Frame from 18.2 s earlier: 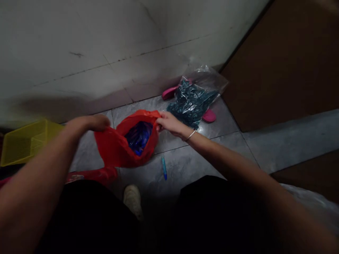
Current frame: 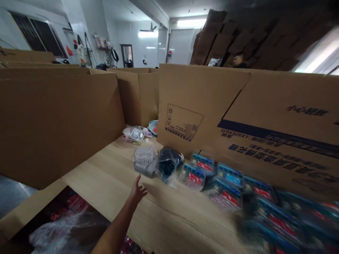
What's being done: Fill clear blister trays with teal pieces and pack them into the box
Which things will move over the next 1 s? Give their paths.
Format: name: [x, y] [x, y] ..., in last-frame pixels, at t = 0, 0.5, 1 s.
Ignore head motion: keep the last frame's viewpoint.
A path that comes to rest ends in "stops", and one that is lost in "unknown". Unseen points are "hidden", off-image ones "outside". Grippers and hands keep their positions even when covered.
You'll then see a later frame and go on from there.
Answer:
stack of clear blister trays: [145, 160] [146, 157] [147, 154]

